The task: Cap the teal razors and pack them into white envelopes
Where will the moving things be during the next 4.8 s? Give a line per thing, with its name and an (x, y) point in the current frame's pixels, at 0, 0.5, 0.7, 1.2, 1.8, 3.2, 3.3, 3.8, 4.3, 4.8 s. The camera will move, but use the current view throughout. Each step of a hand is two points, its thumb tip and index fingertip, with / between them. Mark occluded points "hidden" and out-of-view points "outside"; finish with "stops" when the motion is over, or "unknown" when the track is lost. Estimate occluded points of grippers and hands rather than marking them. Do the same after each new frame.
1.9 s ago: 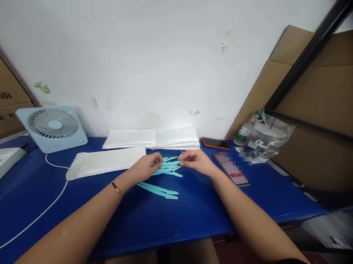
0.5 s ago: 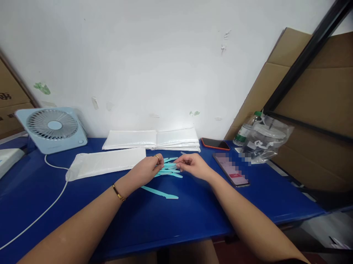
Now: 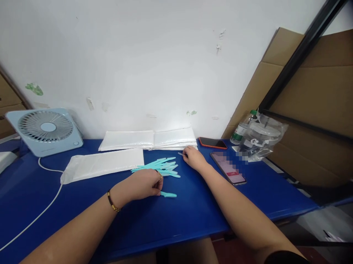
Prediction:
bunch of teal razors: (160, 167) (160, 167) (160, 167) (163, 168) (163, 174) (168, 174) (170, 166) (170, 163) (179, 173) (192, 154)
teal razor: (159, 193) (159, 161) (160, 161) hidden hidden hidden hidden hidden hidden hidden
left hand: (160, 191)/(159, 191) (159, 163)/(157, 165) (158, 163)/(156, 164) (162, 172)/(160, 161) (158, 179)/(159, 174) (173, 174)/(172, 173) (177, 172)/(175, 171) (176, 177)/(174, 175) (181, 188)/(177, 188) (135, 169)/(142, 168)
right hand: (185, 155)/(184, 156) (181, 155)/(179, 155) (180, 156)/(178, 156) (174, 163)/(173, 163) (174, 179)/(169, 172) (168, 159)/(160, 153) (162, 173)/(159, 146) (161, 157)/(165, 152) (165, 172)/(166, 172) (177, 150)/(179, 153)

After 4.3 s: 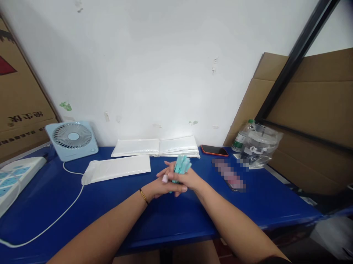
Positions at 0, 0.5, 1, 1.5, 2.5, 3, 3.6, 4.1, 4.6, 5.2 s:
white padded envelope: (117, 168) (117, 170) (162, 186) (160, 178) (156, 173) (150, 184) (151, 187) (153, 182) (158, 188) (155, 189)
bunch of teal razors: (180, 168) (191, 158) (194, 158) (202, 153) (191, 149) (183, 158) (181, 173) (179, 192) (165, 214) (166, 214)
left hand: (184, 190)/(181, 190) (144, 173)/(149, 172) (137, 199)/(151, 194) (168, 182)/(168, 160) (171, 169)/(168, 155) (175, 172)/(173, 164) (175, 182)/(175, 172) (162, 192)/(178, 180) (157, 230)/(162, 221) (159, 244)/(164, 235)
right hand: (171, 174)/(171, 174) (180, 156)/(182, 159) (191, 148)/(192, 154) (200, 145)/(200, 152) (187, 142)/(178, 146) (172, 158)/(168, 156) (187, 157)/(179, 156) (192, 194)/(189, 196) (175, 209)/(171, 194) (156, 216)/(146, 194)

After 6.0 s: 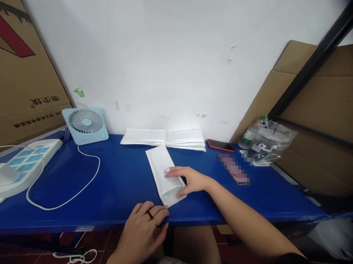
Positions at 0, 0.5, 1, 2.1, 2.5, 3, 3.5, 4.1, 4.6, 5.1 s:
white padded envelope: (165, 175) (164, 174) (161, 172) (157, 168) (189, 132) (185, 135) stops
white padded envelope: (144, 136) (144, 136) (144, 136) (144, 136) (144, 136) (144, 136) (144, 136) (143, 136) (156, 151) (155, 139)
left hand: (166, 221)/(170, 215) (165, 221)/(171, 216) (165, 196)/(167, 198) (159, 180)/(157, 188) (154, 172)/(158, 180) (159, 177)/(162, 183) (159, 177)/(161, 180) (154, 169)/(154, 165) (152, 139)/(147, 135) (161, 127)/(156, 121)
right hand: (178, 196)/(166, 176) (179, 186)/(169, 176) (183, 186)/(182, 184) (168, 184)/(159, 177) (204, 135)/(202, 134) (196, 129)/(199, 128) (160, 143)/(159, 140) (159, 140)/(159, 139) (175, 177)/(172, 155) (180, 181)/(177, 149)

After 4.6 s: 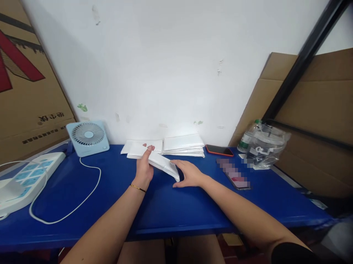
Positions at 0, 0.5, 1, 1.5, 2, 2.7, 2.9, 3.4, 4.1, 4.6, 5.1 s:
white padded envelope: (155, 160) (153, 148) (146, 150) (147, 144) (133, 167) (129, 165) stops
bunch of teal razors: hidden (188, 171) (184, 170) (176, 180) (179, 182) stops
left hand: (150, 148)/(146, 145) (157, 137)/(153, 131) (142, 136)/(140, 133) (154, 155)/(145, 138) (158, 166)/(158, 157) (170, 169)/(169, 171) (171, 169)/(170, 167) (172, 172)/(170, 174) (170, 171)/(167, 172) (175, 177)/(172, 177) (175, 176)/(171, 176)
right hand: (175, 184)/(171, 162) (179, 189)/(176, 156) (176, 173)/(177, 171) (173, 190)/(174, 174) (181, 170)/(177, 165) (188, 169)/(189, 169) (188, 167)/(188, 166) (185, 172)/(187, 171) (189, 173)/(191, 171) (186, 177)/(187, 176) (192, 176)/(192, 173)

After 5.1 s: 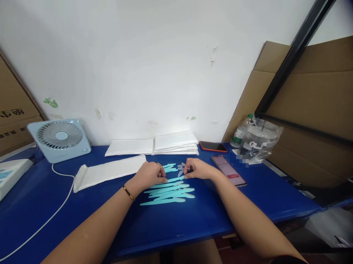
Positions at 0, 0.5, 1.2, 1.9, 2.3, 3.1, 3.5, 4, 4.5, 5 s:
left hand: (167, 179)/(163, 179) (158, 172)/(156, 174) (161, 178)/(161, 179) (168, 188)/(164, 188) (162, 174)/(158, 177) (162, 173)/(159, 172) (171, 197)/(165, 194) (166, 176)/(162, 179) (167, 188)/(164, 186) (161, 180)/(160, 182)
right hand: (185, 178)/(186, 174) (186, 173)/(187, 170) (178, 176)/(180, 176) (185, 190)/(187, 186) (185, 173)/(187, 168) (183, 171)/(185, 169) (190, 197)/(191, 191) (185, 181)/(187, 177) (187, 176)/(189, 174) (185, 183)/(187, 181)

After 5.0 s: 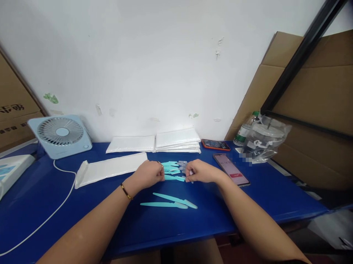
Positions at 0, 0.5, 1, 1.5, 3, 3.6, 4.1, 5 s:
white padded envelope: (111, 168) (111, 168) (111, 168) (111, 168) (111, 168) (111, 168) (121, 167) (114, 167)
bunch of teal razors: (170, 169) (170, 169) (170, 169) (170, 169) (170, 169) (169, 171) (175, 183) (167, 185)
teal razor: (175, 199) (170, 189) (169, 183) hidden hidden hidden hidden hidden
teal razor: hidden hidden hidden hidden (164, 161) (180, 146) (169, 164) (164, 165)
left hand: (162, 177)/(161, 179) (166, 186)/(163, 188) (166, 183)/(163, 184) (167, 200)/(165, 199) (165, 162)/(163, 166) (168, 165)/(164, 150) (174, 187)/(178, 178) (158, 171)/(158, 174)
right hand: (187, 181)/(189, 179) (188, 178)/(189, 177) (187, 183)/(189, 180) (187, 169)/(189, 170) (186, 155)/(186, 158) (194, 149)/(193, 150) (179, 161)/(178, 160) (186, 165)/(186, 165)

